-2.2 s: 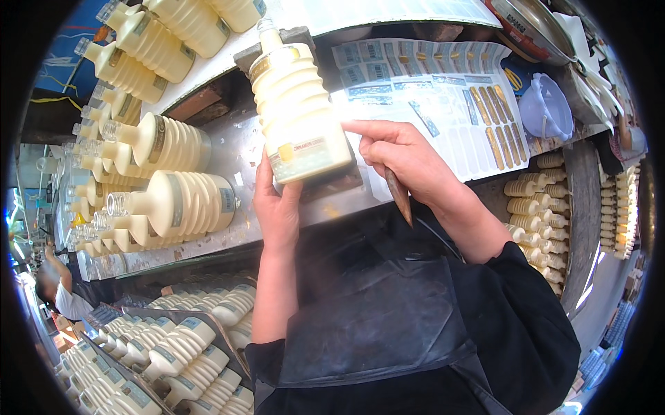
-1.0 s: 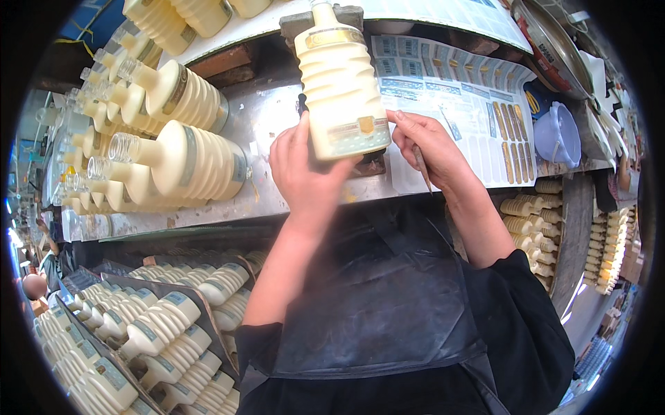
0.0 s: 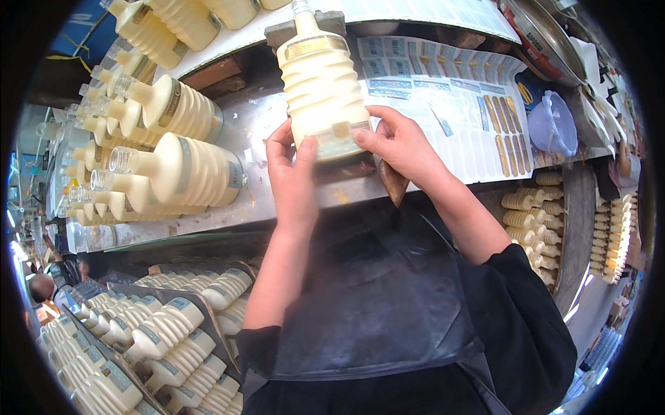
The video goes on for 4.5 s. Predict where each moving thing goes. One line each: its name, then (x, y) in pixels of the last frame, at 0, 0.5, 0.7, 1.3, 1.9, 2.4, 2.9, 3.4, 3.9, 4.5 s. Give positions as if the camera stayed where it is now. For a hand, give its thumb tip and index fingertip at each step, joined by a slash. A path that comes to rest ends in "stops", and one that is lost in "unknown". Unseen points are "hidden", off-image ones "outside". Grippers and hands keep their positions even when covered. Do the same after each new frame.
brown flat scraper: (393, 182) (412, 177) (414, 173) (408, 178) (399, 182) (401, 182) (403, 180) (409, 178) (413, 198) (417, 203)
left hand: (310, 137)/(294, 120) (275, 144)/(292, 123) (284, 143)/(299, 123) (284, 147)/(292, 126) (309, 140)/(293, 120) (305, 137)/(296, 120) (306, 139)/(294, 119) (344, 167)/(292, 123) (326, 150)/(293, 118) (319, 144)/(297, 116)
right hand: (356, 134)/(361, 113) (378, 128)/(365, 111) (380, 123)/(367, 111) (385, 137)/(357, 111) (360, 134)/(357, 118) (362, 130)/(359, 115) (368, 128)/(361, 113) (377, 124)/(362, 117) (377, 139)/(354, 117) (382, 135)/(356, 105)

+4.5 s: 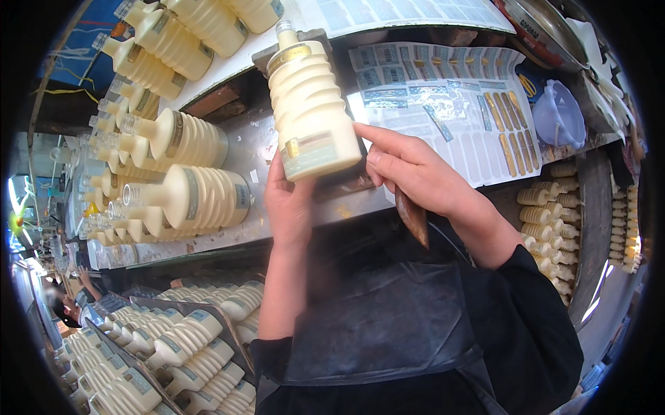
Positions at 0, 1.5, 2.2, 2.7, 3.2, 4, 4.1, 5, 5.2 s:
cream ribbed glass bottle: (310, 106) (318, 113) (323, 110) (325, 106) (317, 111) stops
brown flat scraper: (412, 217) (370, 138) hidden hidden (362, 163) (396, 180) (395, 182) (390, 174) (379, 129)
left hand: (314, 166)/(294, 138) (308, 156)/(289, 138) (343, 169)/(296, 137) (343, 166)/(301, 136) (335, 165)/(294, 138) (301, 154)/(292, 138) (303, 153)/(293, 138) (288, 150)/(291, 135) (290, 151)/(286, 136)
right hand: (370, 153)/(345, 124) (373, 134)/(369, 114) (356, 185)/(341, 179) (342, 204)/(321, 194) (365, 150)/(374, 133) (369, 133)/(361, 142) (363, 136)/(357, 142) (368, 124)/(355, 136) (379, 114)/(369, 108)

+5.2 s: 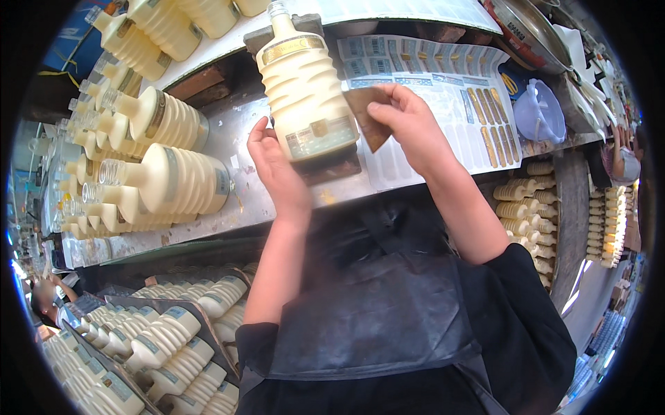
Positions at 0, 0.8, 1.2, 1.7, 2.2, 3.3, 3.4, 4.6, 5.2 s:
brown flat scraper: (367, 114) (319, 137) (335, 140) (352, 142) (366, 145) (366, 128) (373, 115) hidden (365, 144)
left hand: (275, 133)/(271, 119) (281, 130)/(273, 115) (273, 135)/(285, 121) (259, 138)/(284, 123) (298, 129)/(272, 113) (282, 136)/(272, 119) (276, 137)/(270, 119) (254, 146)/(281, 127) (314, 156)/(273, 126)
right hand: (368, 99)/(357, 93) (337, 164)/(327, 153) (316, 192)/(300, 179) (310, 162)/(299, 143) (369, 134)/(376, 117) (373, 123)/(376, 103) (380, 111)/(385, 90) (294, 195)/(286, 190) (373, 128)/(373, 120)

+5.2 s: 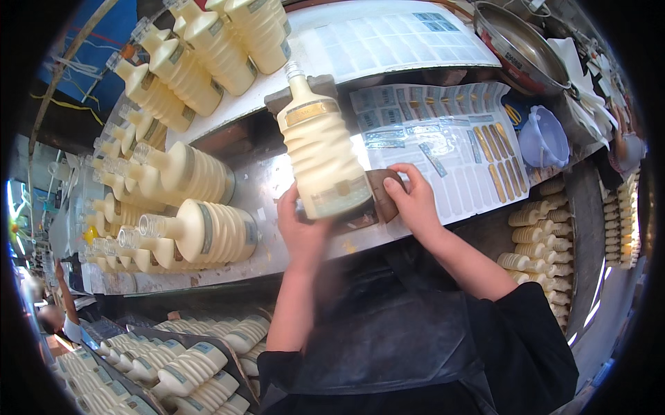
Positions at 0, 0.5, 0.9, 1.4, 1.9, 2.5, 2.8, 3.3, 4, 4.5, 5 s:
brown flat scraper: (382, 193) (393, 213) (455, 221) hidden hidden (461, 256) (434, 255) (382, 162) (373, 148) stops
blue-grey label strip: (433, 160) (433, 160) (433, 159) (444, 184) (445, 191) (423, 205) (387, 188) (311, 118) (315, 114) stops
left hand: (336, 207)/(298, 179) (345, 197)/(305, 165) (332, 204)/(308, 169) (337, 212)/(302, 183) (381, 217)/(385, 209) (417, 214)/(416, 201) (374, 197)/(375, 188) (299, 130)/(300, 129) (288, 118)/(288, 116) stops
right hand: (389, 179)/(389, 170) (365, 165)/(354, 157) (447, 183)/(443, 167) (454, 233)/(449, 203) (446, 230)/(448, 205) (438, 210)/(420, 200) (404, 200)/(389, 169) (338, 116)/(343, 129) (341, 109)/(346, 115) (338, 107)/(339, 114) (344, 104)/(345, 111)

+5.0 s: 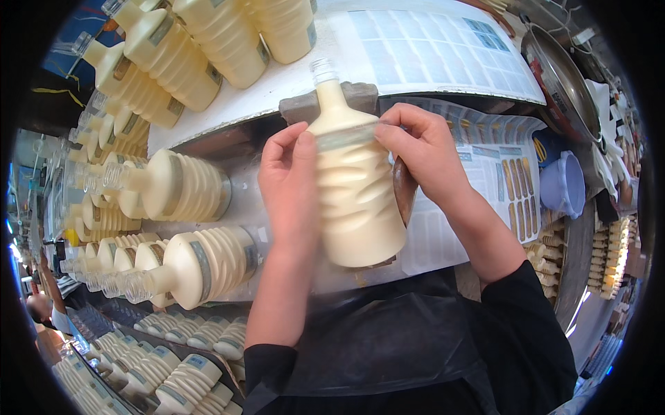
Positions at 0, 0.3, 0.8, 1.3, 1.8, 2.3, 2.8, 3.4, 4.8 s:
brown flat scraper: (403, 191) (405, 183) (400, 186) (408, 185) (392, 193) (398, 189) (401, 187) (401, 233) (394, 186)
blue-grey label strip: (345, 137) (340, 138) (338, 140) (336, 140) (333, 141) (338, 141) (334, 143) (324, 143) (337, 140)
left hand: (305, 132)/(304, 127) (303, 134)/(304, 126) (298, 135)/(302, 128) (298, 146)/(303, 129) (333, 133)/(304, 125) (318, 133)/(304, 124) (297, 140)/(293, 125) (311, 167)/(304, 141) (312, 131)/(313, 129)
right hand: (380, 127)/(378, 134) (371, 119)/(371, 120) (360, 125)/(365, 123) (376, 120)/(359, 122) (353, 131)/(353, 124) (362, 124)/(351, 124) (376, 128)/(352, 125) (391, 160)/(371, 134) (350, 134)/(368, 120)

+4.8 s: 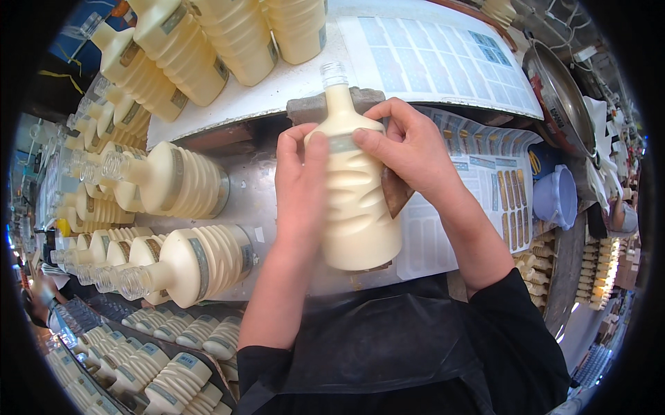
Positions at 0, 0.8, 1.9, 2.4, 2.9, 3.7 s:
brown flat scraper: (395, 191) (414, 183) (395, 194) (397, 196) (374, 137) (350, 79)
left hand: (319, 133)/(318, 131) (296, 135)/(316, 128) (310, 130)/(318, 122) (300, 131)/(322, 122) (311, 137)/(315, 127) (282, 139)/(308, 123)
right hand: (356, 138)/(372, 126) (379, 127)/(367, 122) (370, 126)/(355, 123) (370, 129)/(358, 124) (390, 130)/(385, 110) (352, 95)/(349, 63)

